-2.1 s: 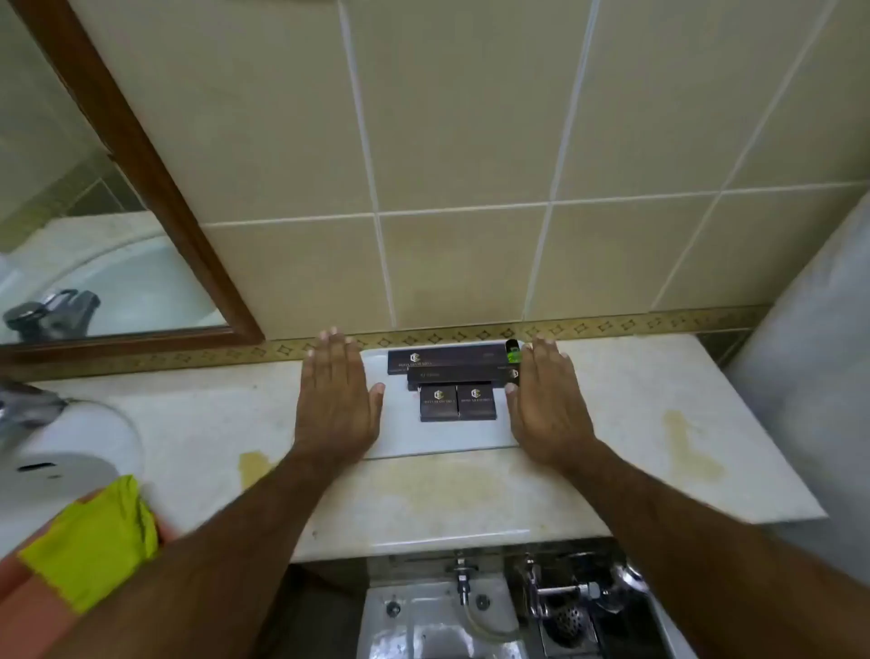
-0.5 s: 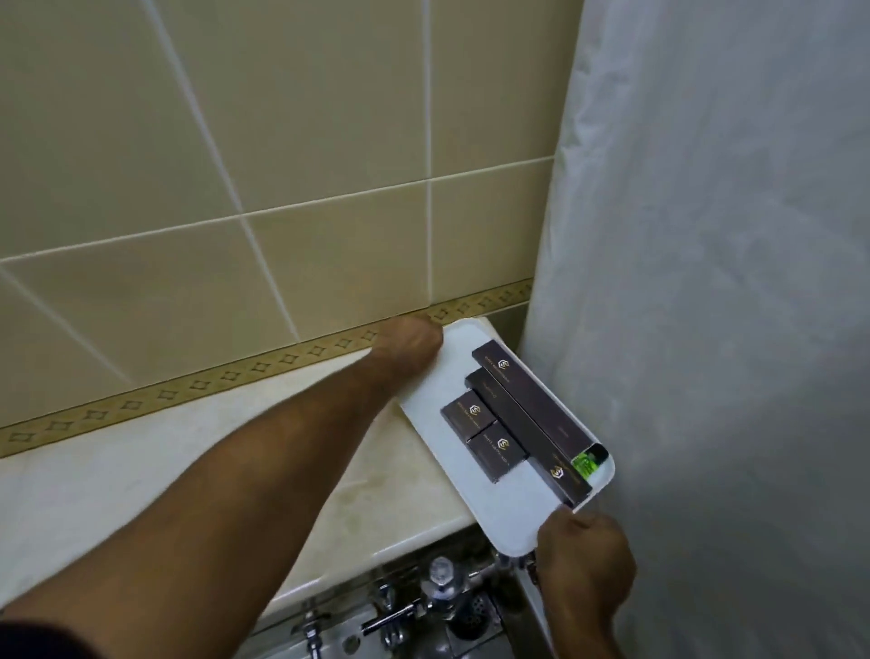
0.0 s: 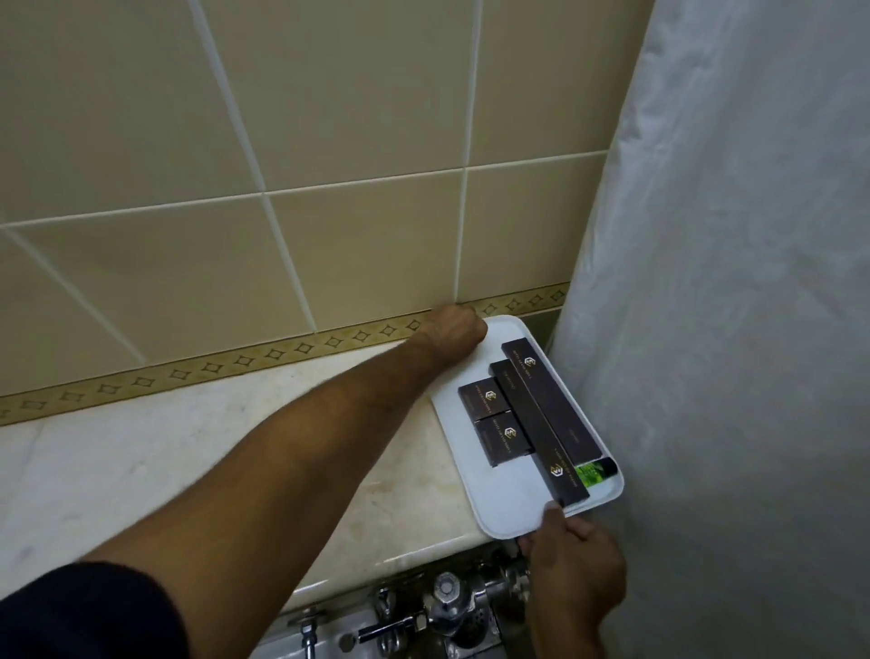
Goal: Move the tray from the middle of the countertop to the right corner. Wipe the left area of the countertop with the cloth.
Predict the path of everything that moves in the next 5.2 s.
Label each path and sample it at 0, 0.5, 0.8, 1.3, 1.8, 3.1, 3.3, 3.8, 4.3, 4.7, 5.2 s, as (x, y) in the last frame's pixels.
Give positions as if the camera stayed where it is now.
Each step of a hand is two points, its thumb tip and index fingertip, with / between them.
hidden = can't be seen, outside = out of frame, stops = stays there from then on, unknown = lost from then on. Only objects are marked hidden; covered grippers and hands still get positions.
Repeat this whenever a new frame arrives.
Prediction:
yellow cloth: outside outside outside outside outside (300, 482) (359, 459) (397, 484) (158, 577) outside outside
left hand: (460, 325)/(459, 327) outside outside outside outside (28, 581)/(15, 514) (27, 577)/(17, 515) (28, 573)/(26, 516) outside outside (60, 566)/(44, 495)

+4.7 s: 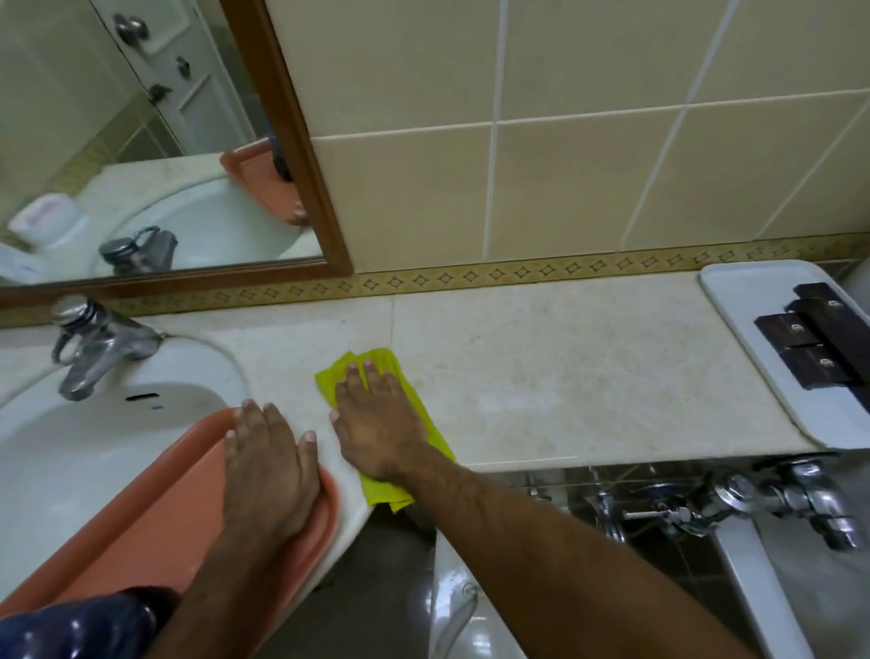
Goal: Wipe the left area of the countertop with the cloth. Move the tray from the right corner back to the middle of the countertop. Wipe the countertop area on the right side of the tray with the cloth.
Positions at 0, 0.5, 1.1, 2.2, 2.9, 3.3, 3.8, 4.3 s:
white tray with toiletries: (810, 351) (810, 351) (818, 361) (561, 348) (531, 340) stops
yellow cloth: (383, 425) (403, 411) hidden (387, 411) (390, 432) (405, 407) (726, 329) (712, 359)
left hand: (305, 440)/(265, 417) (509, 384)/(457, 340) (724, 272)/(694, 282) (464, 389)/(458, 420) (362, 371)/(324, 375) (378, 351)/(367, 354) (663, 241)/(660, 234) (659, 333)/(618, 293)
right hand: (338, 417)/(348, 380) (568, 439)/(563, 376) outside (660, 323)/(658, 328) (489, 371)/(490, 370) (395, 432)/(412, 386) (724, 380)/(715, 389) (700, 371)/(697, 328)

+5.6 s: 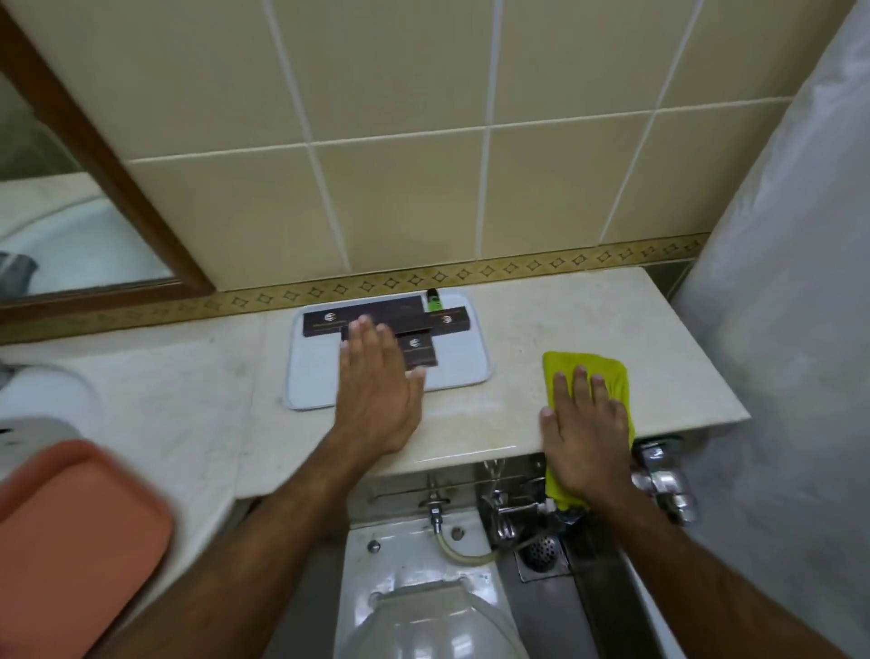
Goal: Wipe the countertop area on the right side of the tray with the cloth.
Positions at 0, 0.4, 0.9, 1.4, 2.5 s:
yellow cloth: (587, 421) (455, 457) (204, 470) (160, 455) (74, 538)
left hand: (419, 364)/(380, 324) (142, 492)/(94, 472) (143, 507)/(104, 488) (118, 484)/(75, 456) (38, 496)/(29, 494)
right hand: (550, 413)/(564, 378) (421, 469)/(436, 428) (165, 449)/(171, 427) (196, 466)/(238, 443) (95, 565)/(147, 502)

